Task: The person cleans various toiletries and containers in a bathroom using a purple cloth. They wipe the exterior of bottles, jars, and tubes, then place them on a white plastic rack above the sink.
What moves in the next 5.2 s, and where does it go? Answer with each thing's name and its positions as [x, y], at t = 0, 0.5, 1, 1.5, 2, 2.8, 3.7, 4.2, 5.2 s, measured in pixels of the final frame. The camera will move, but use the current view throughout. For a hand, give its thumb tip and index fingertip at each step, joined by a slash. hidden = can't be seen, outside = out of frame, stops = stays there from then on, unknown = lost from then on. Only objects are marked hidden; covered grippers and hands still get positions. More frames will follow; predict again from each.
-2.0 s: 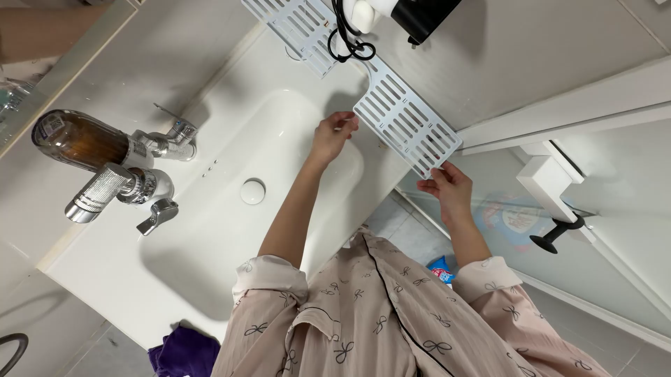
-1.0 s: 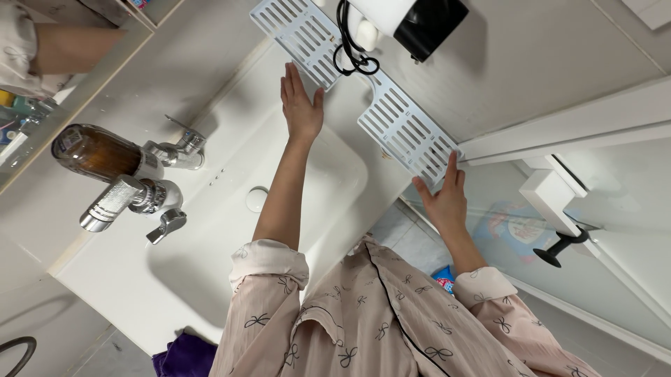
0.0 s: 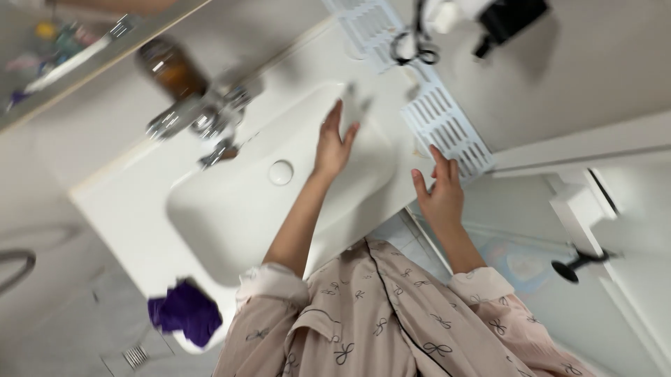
purple cloth: [185, 312] [185, 312] outside outside outside outside outside outside outside
left hand: [357, 125]/[337, 101] [147, 346]/[143, 326] outside outside outside outside outside outside outside
right hand: [413, 173]/[432, 147] [177, 291]/[162, 274] [107, 366]/[95, 368] outside outside outside outside outside outside

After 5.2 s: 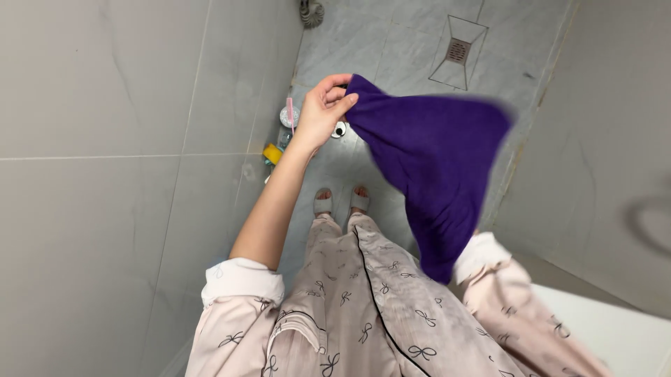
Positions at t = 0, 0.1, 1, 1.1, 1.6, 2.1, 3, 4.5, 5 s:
purple cloth: [440, 162] [417, 180] [315, 161] [302, 163] [349, 174] [358, 201] [352, 182] [387, 136] [383, 121]
white and green CeraVe pump bottle: [271, 175] [271, 175] [271, 175] [271, 175] [271, 175] [271, 175] [276, 172] [360, 128] [354, 120]
left hand: [354, 98]/[353, 82] [337, 104]/[330, 87] [383, 176]/[382, 165] [375, 164]/[373, 153] [302, 147]/[305, 150] [297, 207]/[287, 198] [284, 187]/[270, 177] [361, 129]/[352, 100] [365, 111]/[350, 88]
right hand: [424, 174]/[421, 158] [404, 187]/[403, 166] [379, 189]/[379, 140] [358, 180]/[354, 148] [374, 168]/[362, 173] [362, 189]/[352, 189] [358, 173]/[349, 176] [389, 92]/[368, 97] [394, 94]/[380, 87]

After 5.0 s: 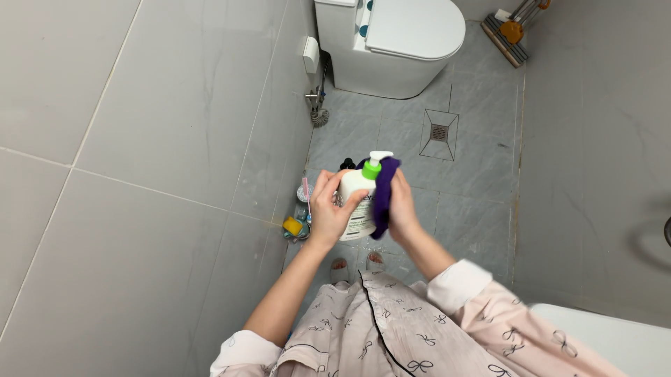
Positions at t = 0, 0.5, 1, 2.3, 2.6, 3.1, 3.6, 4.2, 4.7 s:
purple cloth: [385, 195] [382, 189] [399, 154] [392, 174] [370, 216] [363, 166] [368, 157] [392, 143] [374, 134]
white and green CeraVe pump bottle: [359, 199] [360, 171] [372, 137] [356, 154] [374, 145] [347, 142] [346, 139] [341, 143] [337, 152]
left hand: [367, 190]/[353, 171] [353, 156]/[342, 145] [367, 140]/[353, 133] [323, 137]/[337, 131] [382, 156]/[347, 128] [335, 141]/[369, 143] [339, 134]/[369, 133] [300, 148]/[324, 126] [302, 154]/[324, 132]
right hand: [392, 172]/[379, 166] [394, 172]/[385, 162] [376, 156]/[388, 139] [402, 154]/[376, 152] [388, 174]/[392, 154] [353, 186]/[362, 155] [359, 171]/[365, 140] [404, 139]/[392, 124] [389, 123]/[373, 122]

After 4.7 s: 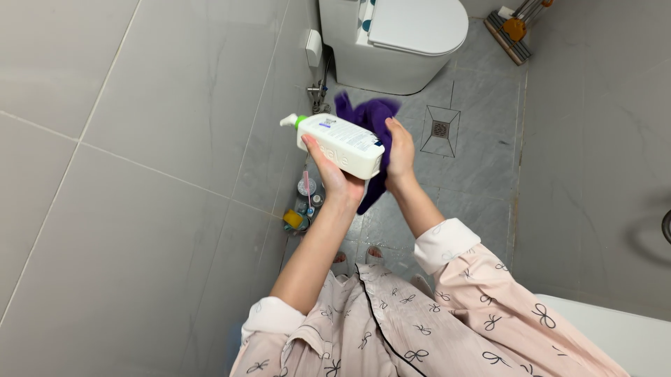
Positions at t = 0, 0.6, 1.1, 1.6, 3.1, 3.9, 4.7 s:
purple cloth: [375, 126] [365, 149] [368, 153] [380, 189] [388, 164] [396, 166] [391, 174]
white and green CeraVe pump bottle: [339, 145] [346, 153] [338, 143] [362, 162] [372, 157] [369, 159] [368, 150]
left hand: [303, 144]/[326, 123] [333, 138]/[365, 129] [336, 149]/[368, 142] [360, 152]/[352, 137] [371, 179]/[361, 146] [379, 184]/[362, 155] [377, 168]/[359, 150]
right hand: [390, 115]/[375, 114] [363, 163]/[368, 131] [354, 182]/[361, 144] [389, 169]/[372, 167] [381, 138]/[375, 121] [405, 128]/[382, 116] [407, 143]/[381, 151]

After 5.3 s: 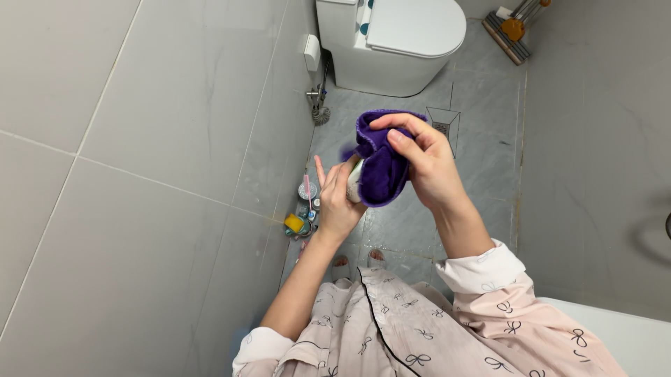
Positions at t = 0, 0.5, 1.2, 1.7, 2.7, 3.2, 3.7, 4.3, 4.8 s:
purple cloth: [383, 157] [410, 139] [407, 142] [384, 157] [405, 148] [393, 161] [356, 231] [396, 296] outside
white and green CeraVe pump bottle: [355, 182] [374, 173] [368, 171] [339, 140] [367, 144] [371, 135] [368, 165] [436, 261] outside
left hand: [380, 189]/[357, 154] [382, 192]/[361, 160] [376, 185]/[360, 154] [333, 149]/[330, 136] [371, 155]/[358, 133] [381, 162]/[362, 124] [380, 210]/[345, 139] [434, 303]/[438, 259] outside
right hand: [390, 130]/[376, 122] [437, 105]/[407, 102] [434, 111]/[403, 98] [396, 153]/[394, 132] [398, 123]/[381, 115] [397, 158]/[400, 115] [387, 169]/[370, 168] [449, 291]/[436, 273] outside

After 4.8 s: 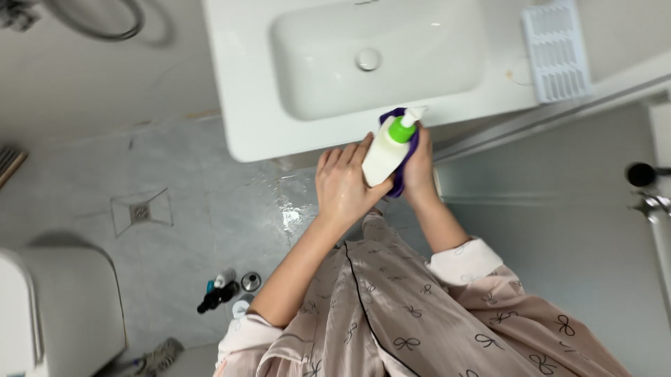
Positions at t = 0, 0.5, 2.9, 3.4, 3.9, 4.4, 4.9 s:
purple cloth: [403, 157] [517, 107] [528, 67] [530, 67] [546, 22] [446, 81] [389, 198]
white and green CeraVe pump bottle: [387, 152] [582, 15] hidden hidden hidden hidden hidden
left hand: [391, 179]/[367, 134] [580, 44]/[567, 14] unknown
right hand: [427, 118]/[400, 117] [549, 65]/[526, 69] [544, 48]/[527, 58] [545, 47]/[527, 56] outside [444, 48]/[419, 63] [373, 187]/[364, 198]

